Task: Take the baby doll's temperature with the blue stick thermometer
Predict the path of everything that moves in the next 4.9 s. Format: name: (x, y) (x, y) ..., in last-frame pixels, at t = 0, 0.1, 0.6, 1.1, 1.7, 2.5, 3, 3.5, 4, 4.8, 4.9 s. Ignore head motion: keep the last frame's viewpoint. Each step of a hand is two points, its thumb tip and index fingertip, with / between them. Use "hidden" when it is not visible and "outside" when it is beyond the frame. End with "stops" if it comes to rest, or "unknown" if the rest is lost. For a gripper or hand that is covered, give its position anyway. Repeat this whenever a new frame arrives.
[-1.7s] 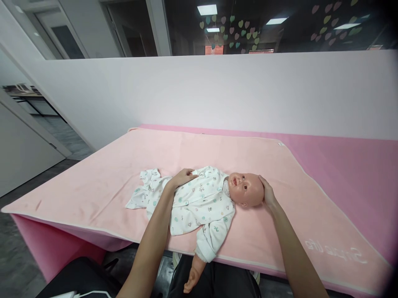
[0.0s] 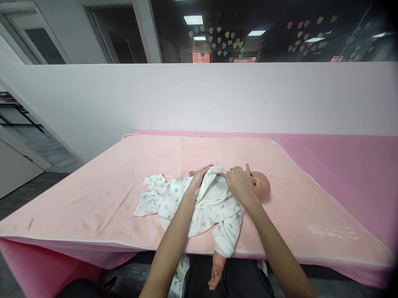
blue stick thermometer: hidden (229, 174) (238, 181) (268, 220) stops
left hand: (211, 167)/(213, 165) (211, 168)/(213, 166) (231, 188)/(229, 188) (227, 182)/(226, 183) (225, 179)/(226, 179) (229, 187)/(230, 181) (229, 191)/(231, 185) (226, 187)/(227, 184) (226, 186)/(228, 183) stops
right hand: (229, 174)/(228, 178) (239, 173)/(236, 179) (265, 184)/(255, 187) (285, 228)/(282, 229) (227, 190)/(222, 187) (230, 190)/(227, 185) (229, 190)/(231, 186) (229, 191)/(232, 188) (230, 191)/(231, 189) (230, 193)/(226, 187) (230, 192)/(226, 187)

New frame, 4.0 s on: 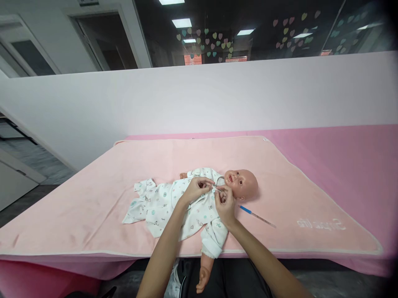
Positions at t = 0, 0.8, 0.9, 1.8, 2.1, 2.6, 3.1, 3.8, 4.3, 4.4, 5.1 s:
left hand: (213, 188)/(216, 184) (214, 189)/(216, 183) (215, 189)/(216, 184) (214, 188)/(213, 182) (213, 186)/(213, 181) (214, 187)/(214, 185) (211, 203)/(213, 187) (204, 199)/(203, 194) stops
right hand: (217, 192)/(218, 189) (217, 194)/(213, 188) (216, 193)/(213, 188) (216, 192)/(213, 187) (215, 192)/(212, 188) (217, 191)/(216, 187) (219, 191)/(218, 187) (221, 191)/(217, 186) (210, 198)/(203, 192) stops

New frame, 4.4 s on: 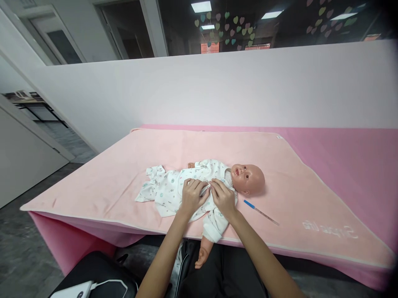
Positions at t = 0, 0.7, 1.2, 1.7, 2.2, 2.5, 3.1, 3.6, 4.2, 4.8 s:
left hand: (207, 189)/(209, 186) (207, 189)/(207, 186) (208, 189)/(206, 186) (207, 189)/(207, 184) (207, 188)/(207, 183) (207, 188)/(207, 183) (207, 190)/(209, 186) (197, 194)/(197, 189) (190, 196)/(194, 190) (197, 199)/(196, 194)
right hand: (214, 188)/(209, 182) (213, 187)/(209, 181) (214, 187)/(210, 185) (214, 188)/(212, 185) (214, 187)/(211, 186) (213, 187)/(211, 186) (213, 187)/(211, 186) (215, 186)/(212, 185) (201, 195)/(199, 193) (202, 193)/(199, 194)

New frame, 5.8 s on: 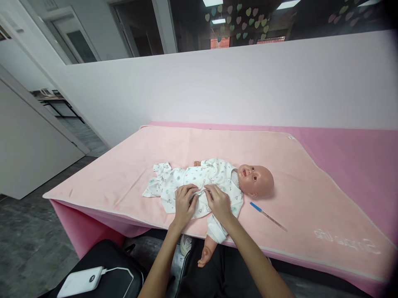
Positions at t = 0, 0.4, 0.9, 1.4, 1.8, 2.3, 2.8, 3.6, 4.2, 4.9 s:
blue stick thermometer: (267, 215) (267, 215) (267, 215) (269, 218) (301, 231) (270, 206) (288, 215) (270, 194) (316, 220) (315, 210)
right hand: (207, 191)/(203, 188) (207, 191)/(203, 189) (210, 193)/(206, 190) (279, 232)/(280, 228) (305, 212)/(303, 231) (294, 195)/(301, 221) (272, 198)/(283, 222) (276, 189)/(283, 213) (277, 189)/(289, 215) (273, 193)/(282, 218)

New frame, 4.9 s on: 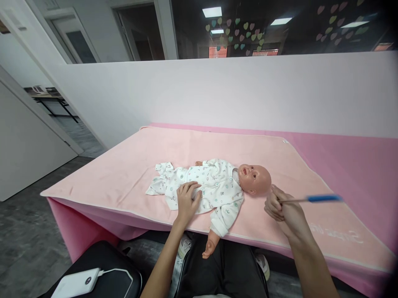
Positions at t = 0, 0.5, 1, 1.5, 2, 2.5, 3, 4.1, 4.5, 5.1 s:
blue stick thermometer: (308, 199) (270, 196) (245, 209) (255, 209) (263, 202) (302, 201) (304, 204) (268, 196) stops
left hand: (199, 191)/(201, 187) (199, 191)/(201, 186) (199, 191)/(201, 187) (199, 191)/(201, 187) (199, 191)/(201, 187) (199, 191)/(201, 187) (199, 191)/(201, 186) (230, 183)/(232, 180) (225, 181)/(229, 180) (220, 183)/(221, 179)
right hand: (272, 186)/(280, 209) (270, 183)/(279, 206) (263, 186)/(269, 208) (264, 186)/(270, 208) (268, 187)/(275, 208) (275, 186)/(285, 208) (276, 186)/(283, 207) (266, 196)/(266, 193) (230, 183)/(224, 175) (233, 180)/(231, 177)

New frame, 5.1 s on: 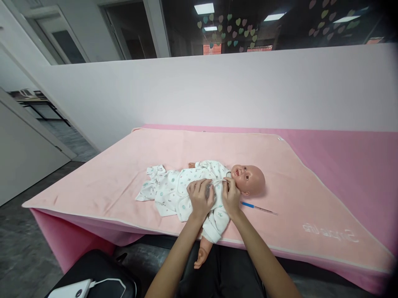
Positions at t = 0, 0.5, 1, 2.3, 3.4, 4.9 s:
left hand: (211, 187)/(212, 182) (208, 191)/(209, 189) (206, 190)/(208, 188) (191, 191)/(194, 190) (192, 182)/(199, 177) (214, 163)/(210, 164)
right hand: (226, 182)/(223, 179) (225, 184)/(222, 177) (212, 189)/(210, 188) (213, 189)/(212, 189) (271, 211)/(271, 205) unknown

